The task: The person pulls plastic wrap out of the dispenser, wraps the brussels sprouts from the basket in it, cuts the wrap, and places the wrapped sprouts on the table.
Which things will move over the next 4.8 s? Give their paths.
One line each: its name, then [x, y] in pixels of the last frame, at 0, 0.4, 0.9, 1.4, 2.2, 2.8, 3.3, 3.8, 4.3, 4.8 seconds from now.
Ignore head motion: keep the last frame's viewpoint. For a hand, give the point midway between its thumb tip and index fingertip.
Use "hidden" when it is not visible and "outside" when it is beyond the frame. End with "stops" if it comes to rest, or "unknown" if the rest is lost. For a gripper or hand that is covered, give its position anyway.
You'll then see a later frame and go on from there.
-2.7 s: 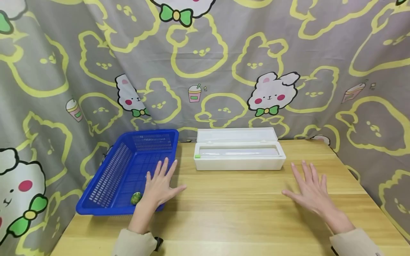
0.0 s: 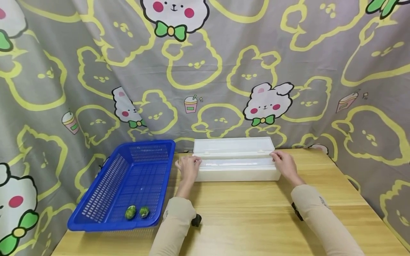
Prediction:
clear plastic wrap: [236, 161] [237, 160] [237, 157] [238, 154] [239, 150] [239, 147] [240, 146] stops
left hand: [201, 160] [202, 157] [200, 151] [198, 145] [198, 139] [197, 135] [196, 133] [195, 131] [194, 129] [193, 127]
right hand: [273, 155] [276, 150] [279, 146] [281, 141] [284, 134] [286, 127] [289, 124] [292, 122] [295, 119] [298, 116]

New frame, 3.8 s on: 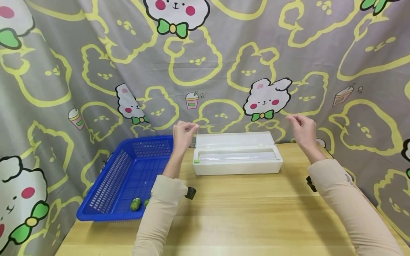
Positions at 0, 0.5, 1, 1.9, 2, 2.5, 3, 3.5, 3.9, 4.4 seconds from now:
clear plastic wrap: [240, 138] [241, 137] [241, 137] [242, 135] [242, 135] [244, 143] [246, 155] [246, 170] [243, 178] [241, 186]
left hand: [197, 126] [197, 123] [196, 122] [195, 121] [195, 123] [196, 138] [197, 160] [203, 187] [202, 201] [203, 215]
right hand: [290, 116] [293, 113] [295, 110] [302, 109] [303, 110] [309, 122] [313, 146] [314, 177] [304, 195] [295, 215]

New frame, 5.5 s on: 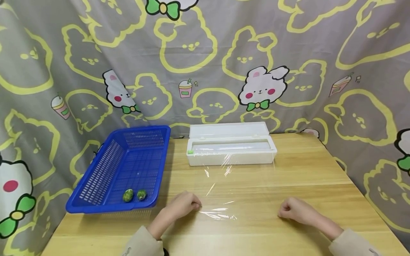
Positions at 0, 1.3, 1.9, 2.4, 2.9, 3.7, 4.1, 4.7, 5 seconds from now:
green brussels sprout: [128, 195] [128, 195] [128, 195] [128, 195] [128, 195] [129, 194] [128, 193] [134, 180] [149, 170]
left hand: [200, 209] [198, 209] [190, 206] [170, 183] [142, 179] [130, 196] [129, 196] [137, 182] [151, 170]
right hand: [282, 219] [279, 206] stops

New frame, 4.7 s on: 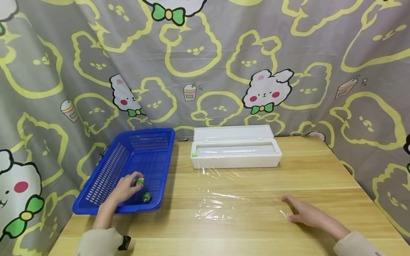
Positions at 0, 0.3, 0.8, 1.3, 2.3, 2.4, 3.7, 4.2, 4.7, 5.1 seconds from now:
green brussels sprout: [139, 182] [153, 172] [190, 178] [224, 195] [241, 197] stops
left hand: [142, 184] [156, 173] [194, 177] [229, 197] [247, 200] [246, 201] [207, 216] [199, 219] [201, 202] [200, 194]
right hand: [285, 211] [285, 211] [285, 211] [285, 211] [285, 211] [285, 211] [288, 216] [286, 218] [285, 203] [285, 196]

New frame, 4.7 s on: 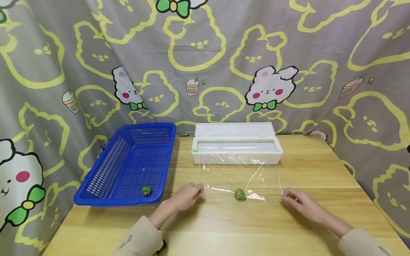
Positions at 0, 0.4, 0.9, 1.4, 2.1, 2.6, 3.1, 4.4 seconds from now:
left hand: [201, 197] [201, 189] [204, 189] [206, 191] [212, 195] [243, 194] [242, 195] [239, 190]
right hand: [285, 201] [285, 194] [283, 192] [285, 195] [285, 196] [285, 196] [276, 193] [242, 189]

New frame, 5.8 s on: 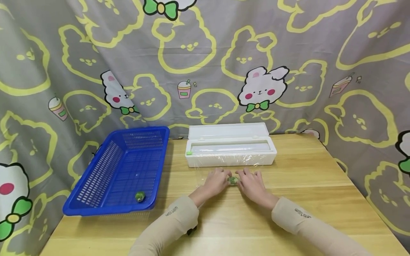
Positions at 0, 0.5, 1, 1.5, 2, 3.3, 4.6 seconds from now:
left hand: [231, 181] [229, 177] [229, 176] [228, 174] [215, 165] [191, 153] [191, 154]
right hand: [238, 179] [236, 179] [237, 175] [236, 175] [235, 175] [235, 173] [190, 153]

